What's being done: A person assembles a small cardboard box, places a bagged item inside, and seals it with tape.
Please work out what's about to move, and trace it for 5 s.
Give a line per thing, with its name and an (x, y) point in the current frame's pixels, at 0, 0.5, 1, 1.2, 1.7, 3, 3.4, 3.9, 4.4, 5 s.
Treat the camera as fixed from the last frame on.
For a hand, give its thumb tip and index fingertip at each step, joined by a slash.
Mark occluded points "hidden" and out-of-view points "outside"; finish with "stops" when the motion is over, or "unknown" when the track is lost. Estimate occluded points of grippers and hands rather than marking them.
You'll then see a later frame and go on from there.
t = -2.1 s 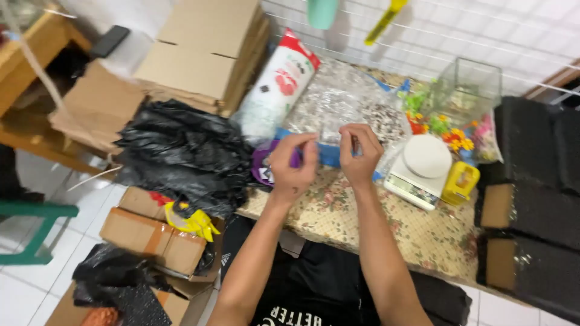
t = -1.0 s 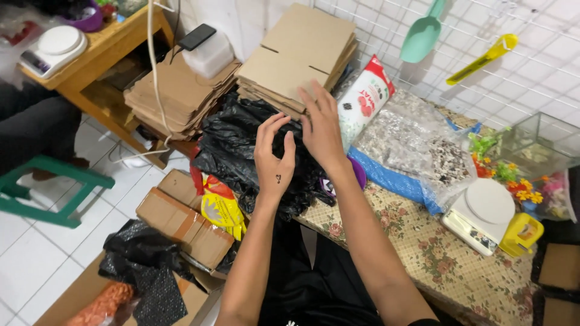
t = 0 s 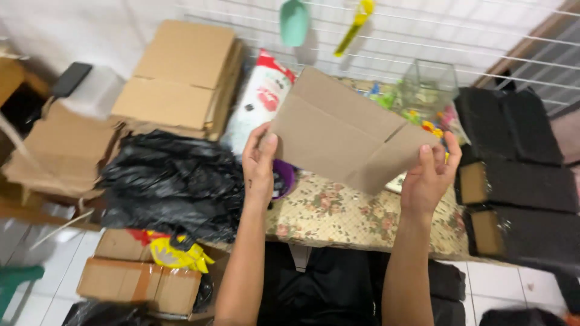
small brown cardboard box: (349, 131) (380, 143) (361, 140) (357, 142) (364, 150) (361, 154) (352, 137) (367, 122) (365, 125) (369, 112)
left hand: (272, 137)/(270, 124) (318, 126)/(321, 115) (304, 130)/(312, 131) (308, 135)/(309, 110) (330, 140)/(341, 127) (334, 146)/(339, 141) (322, 137)/(329, 136) (330, 130)/(349, 97) (359, 144)/(379, 121) (365, 137)/(389, 127)
right hand: (425, 148)/(449, 136) (464, 141)/(477, 127) (434, 129)/(426, 118) (434, 119)/(426, 109) (408, 130)/(408, 122) (434, 152)/(417, 127) (440, 151)/(415, 127) (413, 105)/(421, 83) (389, 119)/(402, 89) (404, 120)/(408, 89)

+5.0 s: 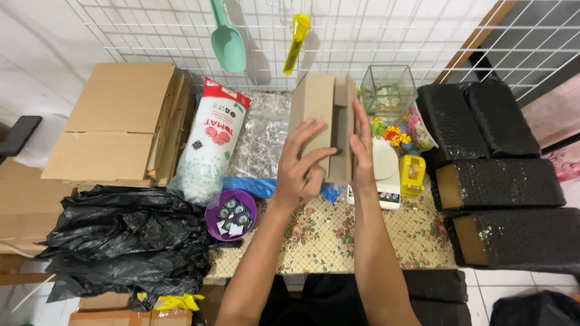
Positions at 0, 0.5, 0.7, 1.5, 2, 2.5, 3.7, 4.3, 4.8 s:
small brown cardboard box: (323, 129) (316, 122) (309, 123) (318, 121) (311, 120) (308, 121) (292, 127) (300, 125) (298, 126)
left hand: (314, 162)/(337, 149) (330, 149)/(331, 145) (323, 154)/(322, 148) (322, 151)/(337, 144) (332, 160)/(332, 146) (334, 163)/(337, 161) (316, 160)/(312, 157) (296, 147)/(295, 126) (313, 166)/(307, 142)
right hand: (352, 139)/(354, 103) (333, 142)/(352, 99) (327, 145)/(331, 108) (359, 138)/(350, 106) (355, 133)/(343, 112) (348, 133)/(335, 108) (331, 172)/(309, 117) (317, 137)/(318, 110) (331, 137)/(326, 105)

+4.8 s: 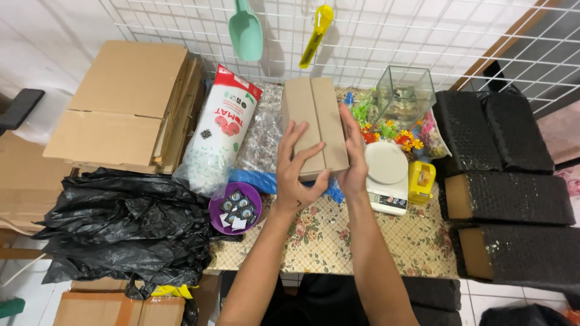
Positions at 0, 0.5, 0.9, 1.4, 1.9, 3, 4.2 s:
small brown cardboard box: (314, 127) (315, 131) (321, 165) (328, 168) (325, 164) (327, 170) (329, 168)
left hand: (327, 170)/(323, 144) (308, 166)/(309, 129) (318, 184)/(313, 172) (336, 159)/(335, 109) (328, 151)/(329, 102) (299, 144)/(325, 111) (310, 152)/(333, 133)
right hand: (348, 141)/(344, 107) (337, 143)/(344, 106) (341, 171)/(348, 140) (340, 161)/(343, 134) (318, 139)/(319, 109) (333, 119)/(330, 109) (335, 129)/(334, 116)

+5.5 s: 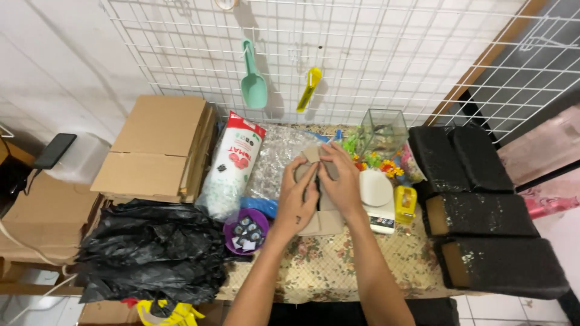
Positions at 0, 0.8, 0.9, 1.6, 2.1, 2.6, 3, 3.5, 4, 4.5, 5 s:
small brown cardboard box: (321, 188) (315, 190) (315, 191) (313, 197) (312, 194) (307, 192) (310, 190) (324, 184) (318, 186) (316, 186) (314, 170)
left hand: (313, 185)/(317, 163) (305, 182)/(311, 165) (307, 180)/(307, 161) (307, 186)/(307, 148) (300, 163)/(295, 140) (283, 165)/(287, 151) (281, 165)/(274, 147) (273, 164)/(277, 147) (271, 167)/(275, 159) (281, 172)/(283, 160) (265, 160)/(254, 148)
right hand: (321, 164)/(320, 157) (321, 162)/(322, 147) (325, 167)/(338, 143) (325, 177)/(333, 156) (326, 174)/(332, 156) (331, 193)/(324, 175) (336, 222)/(338, 192) (379, 172)/(365, 156) (365, 168)/(355, 156) (367, 168)/(355, 154) (394, 175)/(357, 166)

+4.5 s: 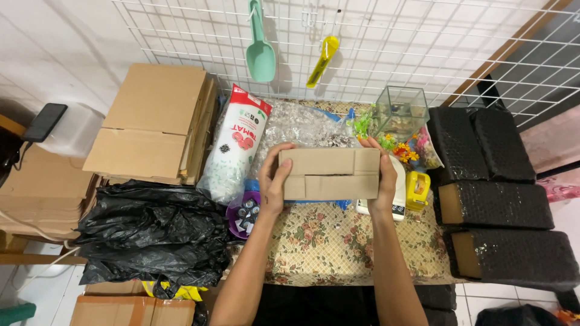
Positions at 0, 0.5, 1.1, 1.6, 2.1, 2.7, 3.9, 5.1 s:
small brown cardboard box: (329, 174) (328, 156) (334, 183) (328, 176) (322, 172) (331, 165) (324, 162) (330, 108)
left hand: (293, 158)/(294, 144) (275, 145)/(263, 129) (279, 157)/(296, 163) (300, 158)/(285, 143) (275, 156)/(268, 145) (302, 154)/(307, 150) (311, 130)/(305, 152) (291, 127)/(297, 124)
right hand: (386, 156)/(372, 139) (417, 165)/(375, 153) (411, 172)/(400, 159) (368, 163)/(374, 153) (377, 161)/(373, 166) (349, 176)/(386, 138) (355, 181)/(395, 154) (374, 142)/(378, 133)

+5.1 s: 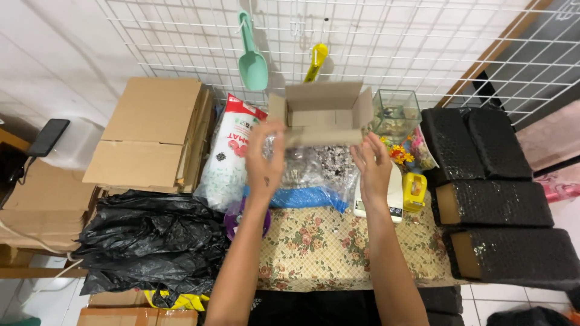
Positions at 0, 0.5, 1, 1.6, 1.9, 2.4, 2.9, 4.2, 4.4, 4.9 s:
left hand: (281, 132)/(287, 129) (307, 182)/(300, 165) (304, 183)/(303, 167) (174, 218)/(180, 208) (145, 235)/(131, 220) (148, 235)/(140, 223) (151, 237)/(141, 221) (154, 238)/(131, 222) (143, 238)/(127, 225) (135, 253)/(110, 236)
right hand: (365, 143)/(370, 134) (314, 176)/(317, 160) (310, 182)/(310, 173) (215, 223)/(207, 219) (172, 234)/(151, 225) (173, 234)/(166, 229) (166, 231)/(158, 219) (173, 201)/(169, 202) (165, 225)/(160, 223) (160, 242)/(146, 227)

